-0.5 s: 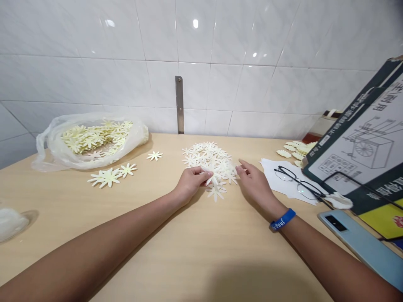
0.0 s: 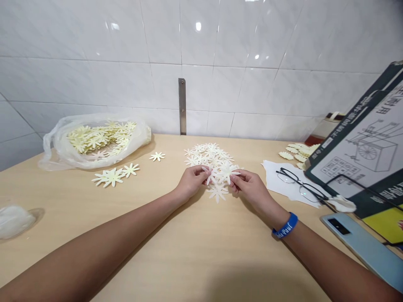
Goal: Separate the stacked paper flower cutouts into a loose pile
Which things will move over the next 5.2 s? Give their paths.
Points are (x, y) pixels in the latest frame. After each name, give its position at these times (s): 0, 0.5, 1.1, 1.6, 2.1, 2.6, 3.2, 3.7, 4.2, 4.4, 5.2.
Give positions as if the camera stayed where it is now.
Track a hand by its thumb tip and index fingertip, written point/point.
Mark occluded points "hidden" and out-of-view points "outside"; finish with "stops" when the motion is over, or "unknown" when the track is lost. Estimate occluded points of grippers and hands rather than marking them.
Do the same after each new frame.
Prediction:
stack of pale paper flower cutouts: (227, 173) (224, 180) (221, 181) (220, 184) (221, 181) (228, 173) (219, 171) hidden hidden hidden hidden
stack of pale paper flower cutouts: (157, 156) (157, 156) (157, 156) (157, 156) (157, 156) (157, 156) (157, 156) (157, 156) (182, 159) (221, 170) (219, 178)
left hand: (214, 172)/(213, 175) (227, 185)/(223, 183) (221, 177)/(222, 183) (224, 185)/(218, 184) (222, 180)/(217, 189) (208, 168)/(205, 172) (204, 172)/(210, 172) (167, 150)/(169, 145) (187, 158)/(185, 157) (224, 176)/(223, 180) (217, 175)/(216, 187)
right hand: (228, 175)/(232, 186) (222, 180)/(227, 191) (223, 182)/(226, 187) (221, 183)/(225, 188) (225, 179)/(227, 185) (235, 171)/(231, 174) (227, 172)/(222, 178) (215, 169)/(213, 150) (217, 176)/(212, 166) (222, 173)/(218, 170) (219, 178)/(217, 176)

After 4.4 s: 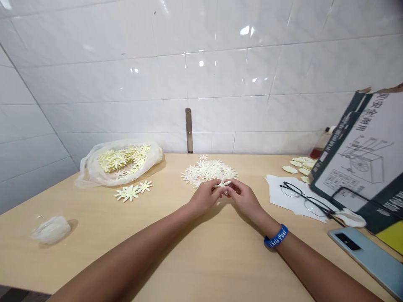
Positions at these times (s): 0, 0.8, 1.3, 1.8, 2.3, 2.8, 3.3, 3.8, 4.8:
left hand: (226, 190)/(226, 194) (220, 190)/(220, 201) (209, 179)/(213, 183) (220, 190)/(221, 192) (218, 188)/(220, 190) (220, 191)/(223, 193) (220, 189)/(222, 189) (221, 191)/(222, 195) (212, 183)/(214, 180)
right hand: (224, 187)/(221, 185) (222, 192)/(220, 191) (228, 190)/(228, 193) (226, 191)/(227, 195) (223, 192)/(227, 196) (223, 191)/(226, 197) (224, 189)/(226, 194) (224, 187)/(220, 194) (222, 191)/(224, 197)

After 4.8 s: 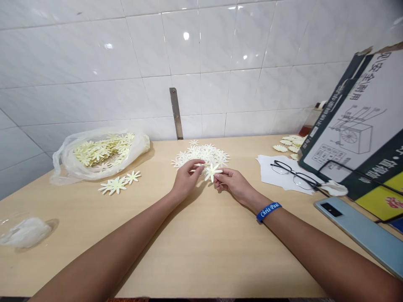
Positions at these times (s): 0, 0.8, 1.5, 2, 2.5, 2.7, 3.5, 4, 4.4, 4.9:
stack of pale paper flower cutouts: (212, 171) (212, 176) (214, 173) (214, 178) (214, 172) (213, 171) (215, 175) (213, 178) stops
single white paper flower cutout: hidden hidden hidden hidden (200, 167) (190, 161) hidden hidden hidden hidden
left hand: (203, 167)/(205, 163) (206, 170)/(207, 172) (209, 173)/(212, 172) (213, 178)/(217, 180) (197, 164)/(196, 165) (189, 161)/(189, 156) (213, 176)/(216, 175) (212, 173)/(214, 175) stops

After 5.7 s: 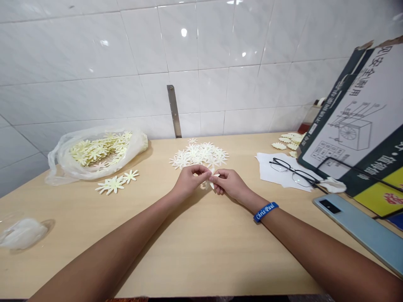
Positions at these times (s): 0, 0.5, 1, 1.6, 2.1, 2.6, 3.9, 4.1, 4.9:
left hand: (211, 173)/(210, 177) (208, 169)/(205, 174) (188, 160)/(185, 155) (203, 166)/(201, 171) (205, 172)/(204, 175) (186, 164)/(188, 159) (210, 176)/(206, 167) (208, 175)/(209, 173) (210, 172)/(212, 174)
right hand: (207, 176)/(216, 184) (210, 173)/(216, 181) (211, 173)/(218, 180) (208, 178)/(218, 185) (209, 177)/(217, 184) (213, 170)/(216, 179) (208, 177)/(213, 183) stops

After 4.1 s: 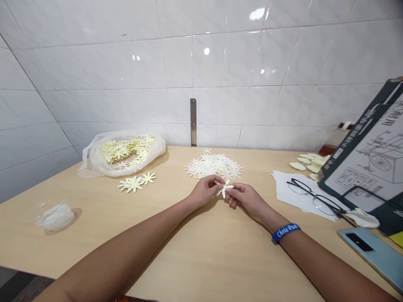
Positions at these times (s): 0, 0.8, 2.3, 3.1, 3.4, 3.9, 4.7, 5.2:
stack of pale paper flower cutouts: (225, 187) (226, 186) (228, 187) (225, 185) (237, 174) (230, 179) (238, 173) (244, 172)
single white paper flower cutout: hidden hidden hidden (218, 182) (219, 180) (225, 190) (207, 173) hidden
left hand: (224, 186)/(224, 185) (226, 184)/(228, 187) (226, 187)/(229, 188) (220, 178)/(219, 182) (217, 177)/(215, 178) (228, 186)/(224, 183) (201, 170)/(200, 169) (209, 178)/(214, 176)
right hand: (225, 189)/(227, 196) (225, 188)/(227, 193) (227, 187)/(231, 193) (227, 188)/(229, 193) (238, 178)/(239, 182) (233, 182)/(231, 183) (241, 176)/(238, 177) (245, 176)/(245, 179)

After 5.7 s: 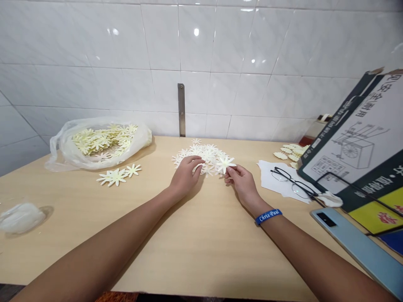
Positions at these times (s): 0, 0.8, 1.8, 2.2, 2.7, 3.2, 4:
stack of pale paper flower cutouts: (225, 164) (216, 177) (217, 174) (226, 166) (223, 167) (229, 162) (218, 176)
single white paper flower cutout: hidden hidden (206, 169) (210, 170) (215, 176) (193, 161) hidden
left hand: (202, 167)/(207, 164) (214, 176)/(217, 177) (206, 165)/(200, 167) (210, 170)/(205, 165) (213, 174)/(210, 171) (192, 160)/(195, 156) (216, 178)/(220, 178)
right hand: (227, 168)/(227, 171) (216, 175)/(218, 182) (218, 173)/(221, 180) (227, 168)/(225, 170) (227, 168)/(224, 171) (231, 164)/(232, 170) (216, 175)/(219, 185)

